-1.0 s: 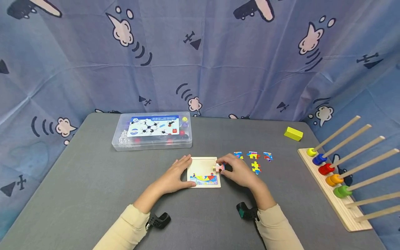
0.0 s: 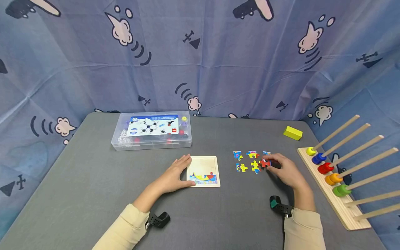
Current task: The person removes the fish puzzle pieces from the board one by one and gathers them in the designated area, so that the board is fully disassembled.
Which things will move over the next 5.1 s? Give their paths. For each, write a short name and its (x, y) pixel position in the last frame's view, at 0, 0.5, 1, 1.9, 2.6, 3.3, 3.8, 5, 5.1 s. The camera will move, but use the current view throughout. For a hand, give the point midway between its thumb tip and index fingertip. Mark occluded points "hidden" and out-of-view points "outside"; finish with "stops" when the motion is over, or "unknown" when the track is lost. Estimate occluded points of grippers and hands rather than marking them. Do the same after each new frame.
blue and yellow corner puzzle piece: (193, 178) (193, 178) (193, 178) (193, 178) (194, 179) (194, 178) (203, 176) (243, 181) (243, 181)
right hand: (270, 162) (275, 166) (272, 162) (207, 171) (200, 178) (201, 178) (210, 175) (249, 180) (249, 180)

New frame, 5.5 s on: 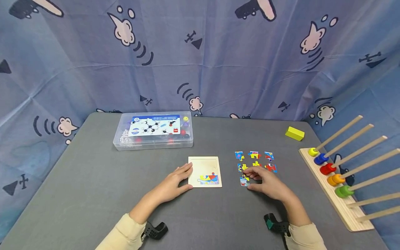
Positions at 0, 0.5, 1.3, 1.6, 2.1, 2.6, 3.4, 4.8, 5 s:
yellow and blue edge puzzle piece: (204, 180) (204, 180) (204, 180) (204, 180) (204, 179) (204, 180) (234, 179) (259, 181) (260, 181)
right hand: (251, 179) (243, 178) (213, 177) (210, 180) (210, 181) (210, 180) (239, 178) (264, 178) (259, 178)

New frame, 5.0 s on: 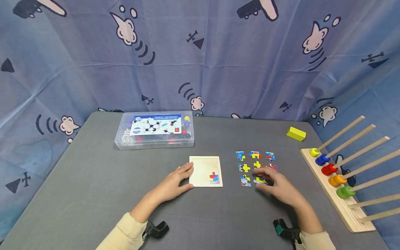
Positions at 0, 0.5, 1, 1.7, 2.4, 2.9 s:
blue and red corner puzzle piece: (214, 178) (214, 178) (214, 178) (214, 178) (239, 176) (272, 179)
right hand: (260, 178) (237, 179) (221, 177) (220, 178) (245, 175) (276, 177)

